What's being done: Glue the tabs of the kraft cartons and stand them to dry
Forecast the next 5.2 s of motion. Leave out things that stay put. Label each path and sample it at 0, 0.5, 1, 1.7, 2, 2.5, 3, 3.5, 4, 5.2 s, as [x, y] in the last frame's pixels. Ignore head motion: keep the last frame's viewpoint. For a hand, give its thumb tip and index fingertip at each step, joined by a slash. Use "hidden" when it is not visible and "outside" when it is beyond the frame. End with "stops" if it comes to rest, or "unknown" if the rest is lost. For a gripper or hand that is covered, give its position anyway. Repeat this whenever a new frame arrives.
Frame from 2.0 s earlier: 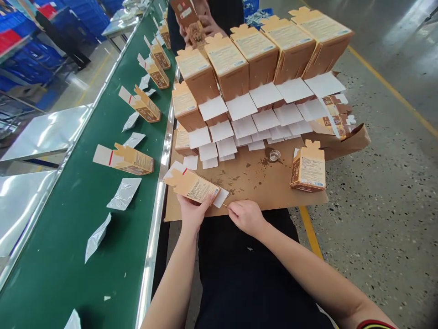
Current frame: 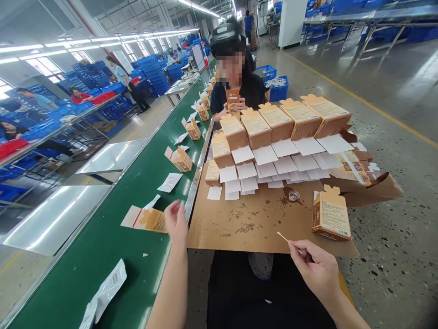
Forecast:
thin glue swab: [283, 238] [301, 218] [297, 195] [246, 240] [252, 234] [267, 236] [272, 233] [280, 231] [280, 230] [263, 235]
printed kraft carton: [213, 174] [202, 181] [217, 214] [218, 215] [222, 219] [234, 226] [168, 229] [177, 184] stops
printed kraft carton: hidden hidden hidden hidden [214, 173] [214, 173] [214, 173] [214, 173] [206, 177] [231, 221]
left hand: [183, 205]/[178, 203] [204, 186]/[202, 188] [225, 222]/[215, 214] [229, 223]/[216, 215] [235, 228]/[218, 216] [237, 234]/[219, 223] [191, 225]/[170, 224] [173, 232]/[159, 234] [207, 180]/[207, 182] [242, 232]/[222, 217]
right hand: [291, 243]/[290, 253] [306, 223]/[302, 229] [301, 200]/[301, 207] [250, 241]/[249, 251] [256, 236]/[254, 244] [272, 240]/[269, 247] [277, 237]/[275, 243] [285, 235]/[284, 241] [287, 236]/[284, 241] [268, 239]/[266, 249]

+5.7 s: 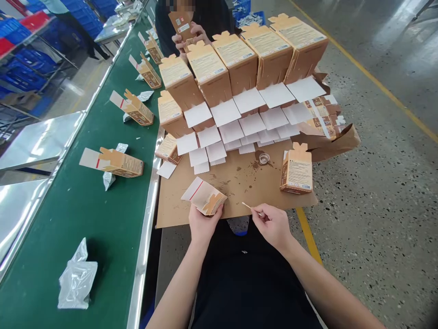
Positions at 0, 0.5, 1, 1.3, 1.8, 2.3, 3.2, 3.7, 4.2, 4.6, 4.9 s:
thin glue swab: [248, 207] [253, 205] [253, 197] [259, 196] [265, 192] [272, 166] [230, 206] [224, 206] [237, 208] [237, 212] [243, 209]
printed kraft carton: [207, 197] [150, 209] [98, 154] stops
printed kraft carton: hidden hidden [166, 133] [166, 133] [167, 132] [171, 148] [181, 191] [187, 197] [195, 203] [192, 201] [90, 226]
left hand: [221, 204]/[208, 198] [194, 201]/[177, 199] [138, 217]/[104, 229] [154, 162]/[152, 159] [164, 137]/[158, 134] unknown
right hand: [252, 209]/[253, 220] [257, 207]/[259, 216] [256, 201]/[259, 208] [262, 199]/[264, 207] [269, 197]/[270, 203] [277, 170]/[277, 177] [236, 207]/[234, 215] [230, 208]/[230, 218] [244, 210]/[241, 219] [244, 214]/[243, 223] [249, 212]/[248, 220]

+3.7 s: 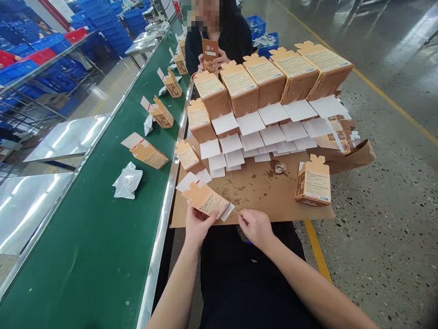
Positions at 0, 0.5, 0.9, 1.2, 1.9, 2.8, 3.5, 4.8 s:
thin glue swab: [235, 211] [249, 214] [249, 218] [255, 216] [249, 208] [271, 212] [235, 205] [259, 213]
printed kraft carton: [205, 199] [212, 205] [210, 202] [118, 218] [128, 198] hidden [157, 106] [157, 106]
printed kraft carton: hidden hidden hidden hidden [180, 147] [146, 193] [205, 192] [122, 218]
left hand: [217, 210]/[204, 199] [225, 213]/[203, 202] [219, 209]/[198, 202] [150, 210]/[117, 220] [149, 205]/[120, 211] [166, 194]/[163, 184] [218, 197]/[205, 190] [152, 211]/[125, 215]
right hand: [241, 214]/[240, 225] [256, 217]/[252, 226] [257, 221]/[254, 231] [262, 219]/[260, 227] [256, 211]/[255, 218] [277, 215]/[274, 222] [237, 208]/[237, 216] [264, 215]/[265, 224]

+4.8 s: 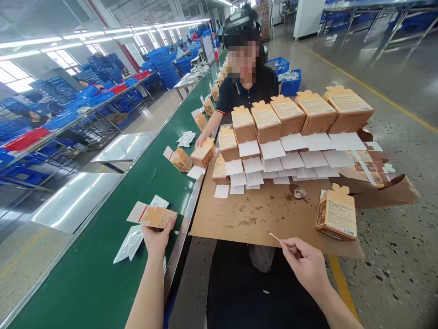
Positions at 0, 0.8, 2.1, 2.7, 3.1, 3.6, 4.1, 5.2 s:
thin glue swab: [275, 237] [291, 230] [242, 231] [268, 236] [274, 235] [282, 228] [306, 218] [244, 237]
printed kraft carton: [156, 217] [206, 138] stops
printed kraft carton: hidden [206, 161] [225, 205] [238, 215] [166, 212] [192, 172] stops
printed kraft carton: hidden hidden hidden hidden [209, 161] [209, 161] hidden [217, 210]
left hand: [173, 216]/[151, 216] [204, 164]/[203, 168] [224, 214]/[214, 205] [238, 227]/[221, 215] [185, 213]/[163, 215] [183, 198]/[173, 196] unknown
right hand: [280, 240]/[281, 250] [298, 235]/[294, 244] [246, 233]/[245, 242] [272, 237]/[268, 248] [279, 238]/[277, 247] [287, 233]/[285, 240] [314, 224]/[309, 229] [249, 238]/[248, 248]

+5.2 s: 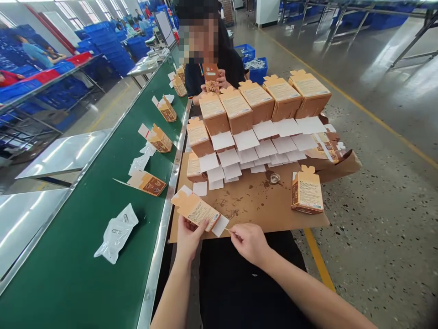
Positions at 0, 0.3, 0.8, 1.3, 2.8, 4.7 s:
thin glue swab: [229, 230] [230, 227] [249, 224] [249, 222] [274, 215] [259, 223]
printed kraft carton: [197, 210] [198, 211] [209, 221] [158, 227] [157, 143] [157, 143]
left hand: [207, 217]/[194, 210] [210, 219]/[194, 211] [219, 227]/[194, 224] [181, 222]/[148, 226] unknown
right hand: [234, 230]/[234, 240] [235, 228]/[235, 237] [255, 226]/[251, 235] [256, 223]/[253, 233] [280, 220]/[277, 226] [265, 226]/[263, 235]

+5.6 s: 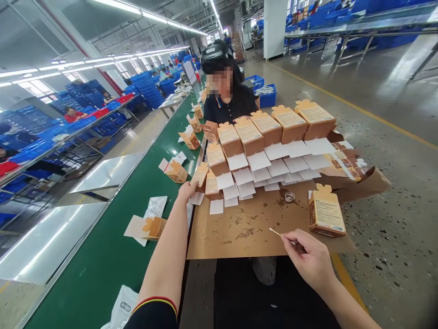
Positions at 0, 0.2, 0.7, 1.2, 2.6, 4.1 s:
thin glue swab: [276, 232] [286, 233] [253, 242] [243, 244] [272, 253] [295, 198]
printed kraft carton: [200, 175] [185, 183] [217, 221] [220, 222] [150, 247] [167, 209]
printed kraft carton: hidden hidden hidden hidden [197, 176] [212, 226]
left hand: [196, 178]/[193, 180] [187, 194]/[182, 195] [229, 231]/[218, 223] [235, 233]/[219, 223] [172, 244]/[147, 245] [227, 237]/[220, 227]
right hand: [283, 234]/[281, 245] [294, 237]/[291, 247] [260, 243]/[258, 253] [248, 247]/[250, 257] [277, 255]/[281, 267] [294, 201]/[297, 208]

